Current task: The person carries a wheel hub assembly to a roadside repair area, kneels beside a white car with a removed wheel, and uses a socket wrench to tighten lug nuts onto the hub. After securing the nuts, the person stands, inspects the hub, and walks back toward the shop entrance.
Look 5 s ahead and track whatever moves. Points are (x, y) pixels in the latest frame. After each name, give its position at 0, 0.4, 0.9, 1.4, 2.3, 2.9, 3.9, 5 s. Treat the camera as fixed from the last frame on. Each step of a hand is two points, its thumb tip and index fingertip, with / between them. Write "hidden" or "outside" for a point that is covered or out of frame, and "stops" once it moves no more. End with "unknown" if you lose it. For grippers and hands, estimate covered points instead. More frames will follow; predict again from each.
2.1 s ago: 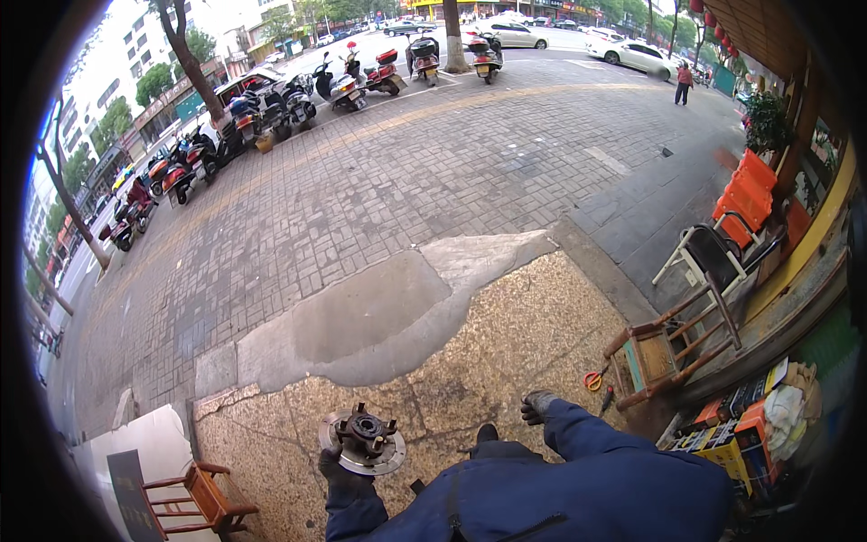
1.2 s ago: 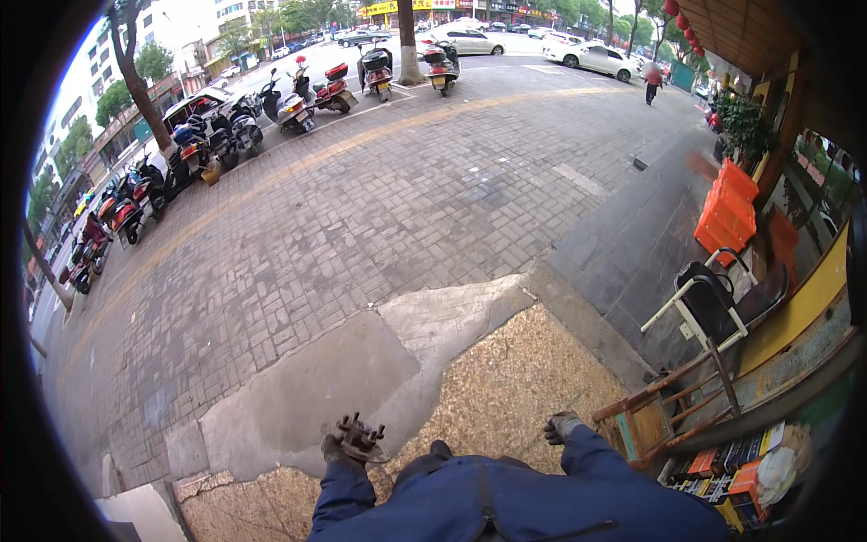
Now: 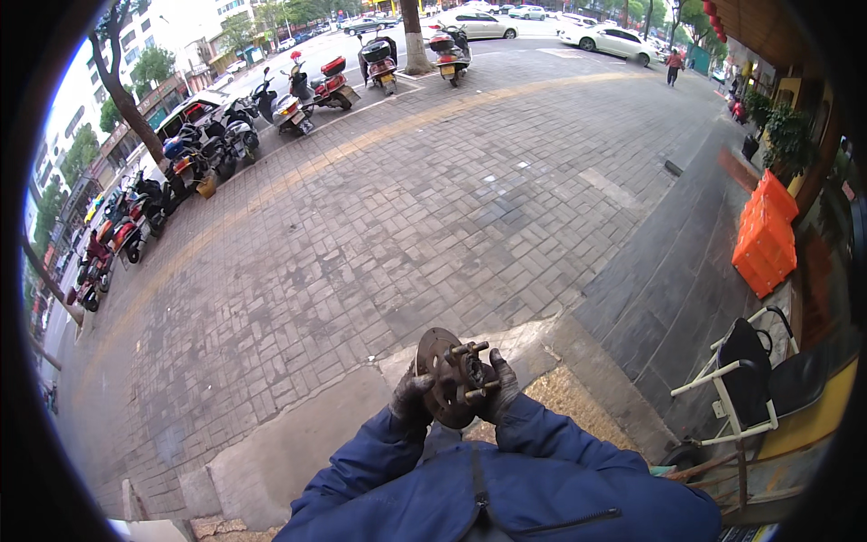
rusty wheel hub with studs: (450, 377) (429, 295) (361, 322) (370, 332) (387, 218) (392, 164) (391, 133) (382, 106)
left hand: (431, 376)/(454, 351) (406, 273)/(435, 264) (344, 310)/(356, 307) (354, 317)/(365, 318) (374, 210)/(383, 212) (381, 158)/(388, 160) (382, 130)/(388, 131) (375, 105)/(381, 105)
right hand: (496, 351)/(464, 356) (479, 289)/(448, 297) (536, 291)/(532, 299) (531, 240)/(532, 247) (494, 166)/(496, 171) (493, 148)/(494, 154) (459, 102)/(460, 105) (434, 80)/(435, 82)

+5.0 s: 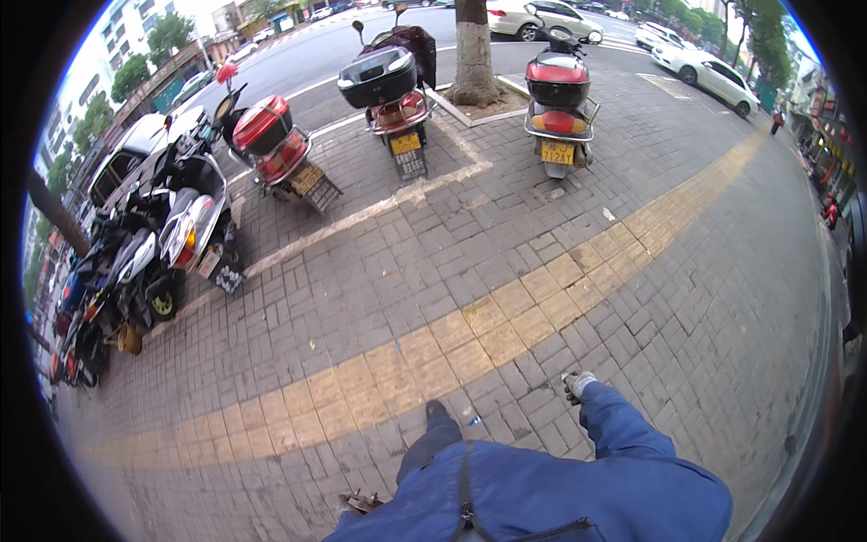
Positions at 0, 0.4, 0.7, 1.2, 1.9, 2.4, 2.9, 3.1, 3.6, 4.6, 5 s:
rusty wheel hub with studs: (362, 503) (335, 390) (341, 331) (373, 260) (426, 131) (447, 85) (449, 59) (453, 50) (456, 44) (440, 36) (434, 41)
left hand: (338, 492)/(356, 492) (313, 372)/(330, 376) (323, 317)/(340, 321) (359, 247)/(375, 254) (418, 122)/(425, 126) (440, 80)/(444, 82) (444, 54)/(449, 58) (448, 45)/(453, 50) (454, 40)/(455, 43) (435, 34)/(438, 36) (429, 39)/(433, 40)
right hand: (563, 378)/(564, 382) (543, 341)/(544, 350) (535, 291)/(538, 298) (530, 184)/(531, 192) (529, 166)/(530, 172) (489, 92)/(488, 95) (517, 102)/(516, 101) (507, 88)/(508, 91) (504, 75)/(507, 77) (478, 57)/(478, 57) (466, 55)/(466, 57)

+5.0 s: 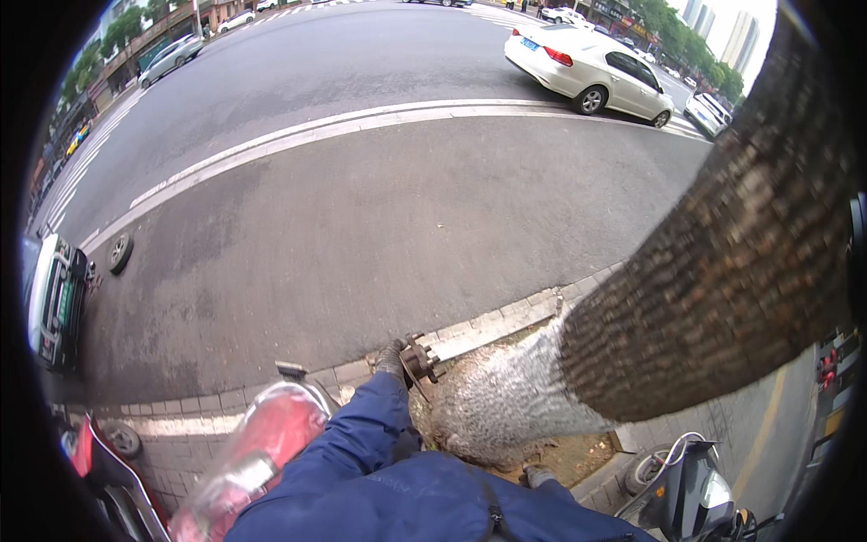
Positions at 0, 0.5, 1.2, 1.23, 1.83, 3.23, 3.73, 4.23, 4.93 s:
rusty wheel hub with studs: (417, 363) (344, 289) (292, 331) (292, 330) (240, 283) (158, 202) (143, 203) (128, 201) (105, 214)
left hand: (398, 342)/(414, 344) (323, 266)/(341, 263) (267, 330)/(278, 331) (265, 324)/(276, 325) (222, 291)/(232, 283) (146, 208)/(153, 204) (134, 208)/(138, 207) (121, 207)/(124, 206) (100, 220)/(102, 218)
right hand: (523, 465)/(521, 469) (462, 308)/(464, 315) (428, 203)/(429, 207) (426, 199)/(428, 203) (340, 179)/(343, 180) (213, 135)/(215, 136) (195, 137)/(197, 137) (157, 146)/(160, 146) (125, 164)/(127, 163)

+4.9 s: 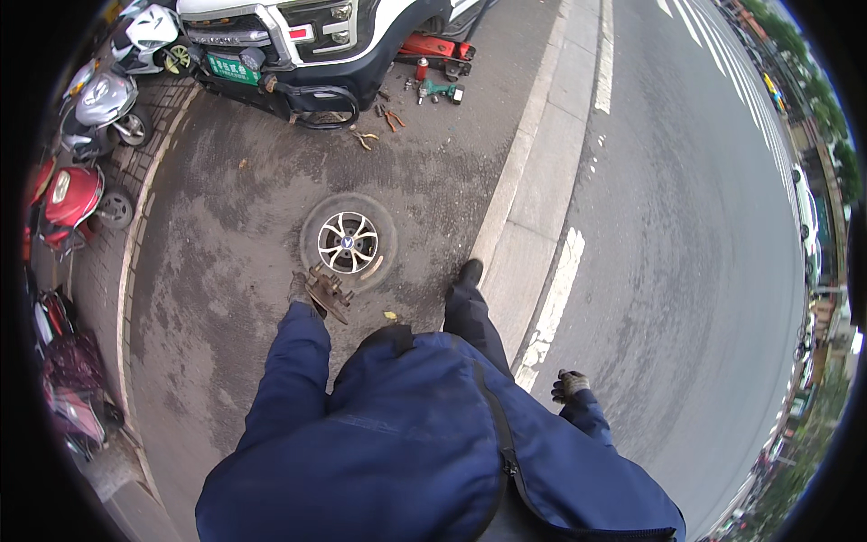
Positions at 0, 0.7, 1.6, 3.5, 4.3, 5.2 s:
rusty wheel hub with studs: (325, 293) (403, 183) (462, 114) (442, 133) (441, 133) (466, 137)
bunch of chrome lug nuts: (408, 84) (408, 84) (408, 84) hidden hidden (424, 107)
left hand: (295, 274)/(319, 272) (371, 184)/(382, 171) (455, 121)/(446, 119) (436, 136)/(428, 141) (439, 136)/(431, 140) (475, 141)/(460, 147)
right hand: (560, 370)/(559, 375) (529, 69)/(530, 69) (432, 73)/(427, 69) (406, 88)/(401, 85) (402, 87)/(401, 86) (419, 106)/(414, 109)

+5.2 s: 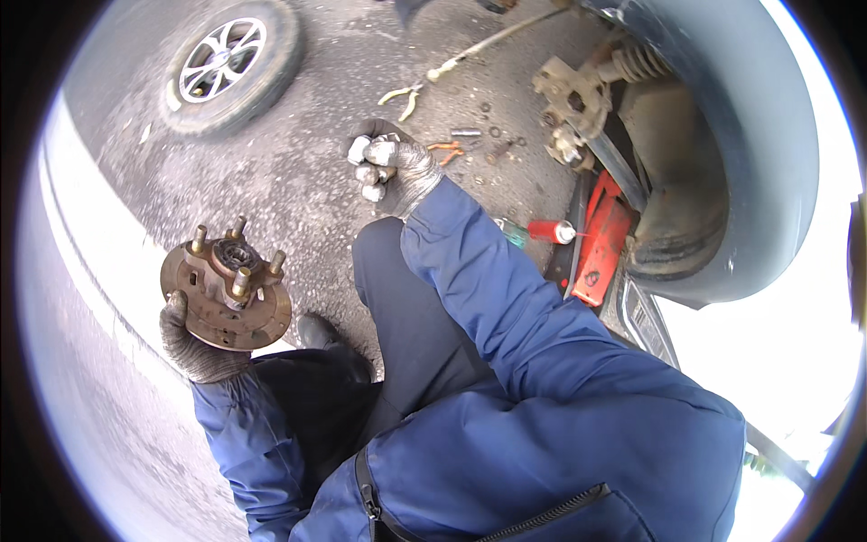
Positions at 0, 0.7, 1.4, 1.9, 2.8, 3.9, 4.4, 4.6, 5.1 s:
rusty wheel hub with studs: (228, 289) (191, 367) (187, 348) (199, 322) (196, 340) (209, 324) (209, 326) (213, 319) (217, 310)
bunch of chrome lug nuts: (371, 165) (263, 250) (241, 277) (244, 264) (258, 262) (270, 269) (273, 267) (279, 266) (287, 255)
left hand: (171, 310)/(196, 261) (168, 388)/(161, 319) (161, 354)/(173, 302) (181, 331)/(165, 304) (175, 342)/(166, 312) (189, 331)/(182, 305) (187, 332)/(178, 303) (189, 321)/(182, 297) (198, 312)/(186, 287)
right hand: (378, 149)/(371, 134) (228, 290)/(210, 274) (227, 320)/(209, 311) (217, 312)/(208, 298) (217, 301)/(218, 286) (242, 310)/(239, 293) (240, 290)/(240, 296) (250, 296)/(243, 291) (266, 281)/(254, 278)

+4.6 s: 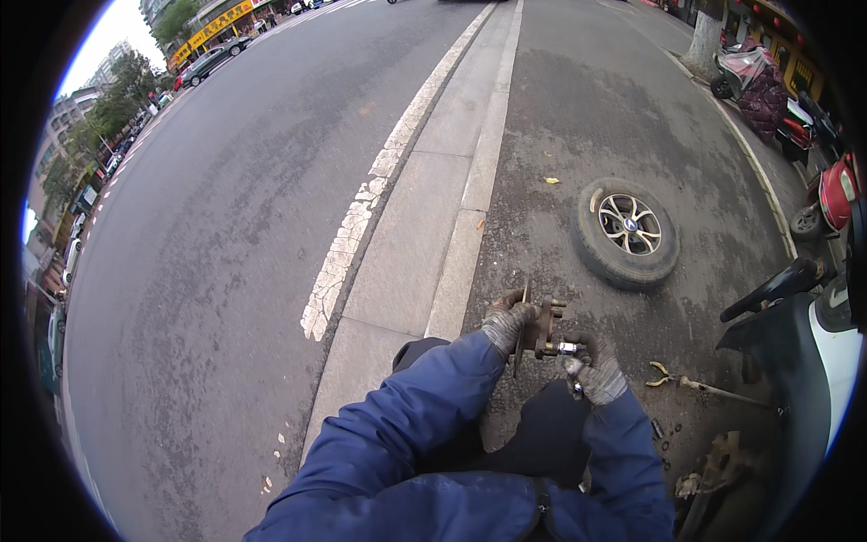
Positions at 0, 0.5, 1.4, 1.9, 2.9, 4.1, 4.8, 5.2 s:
rusty wheel hub with studs: (534, 328) (537, 328) (535, 327) (531, 331) (543, 330) (549, 328) stops
left hand: (535, 310)/(533, 295) (540, 316)/(538, 296) (533, 313)/(537, 299) (542, 324)/(542, 305) (547, 318)/(538, 298) (564, 326)/(552, 300) stops
right hand: (570, 355)/(566, 347) (569, 359)/(564, 349) (572, 353)/(563, 348) (556, 361)/(549, 356) (568, 350)/(561, 361) stops

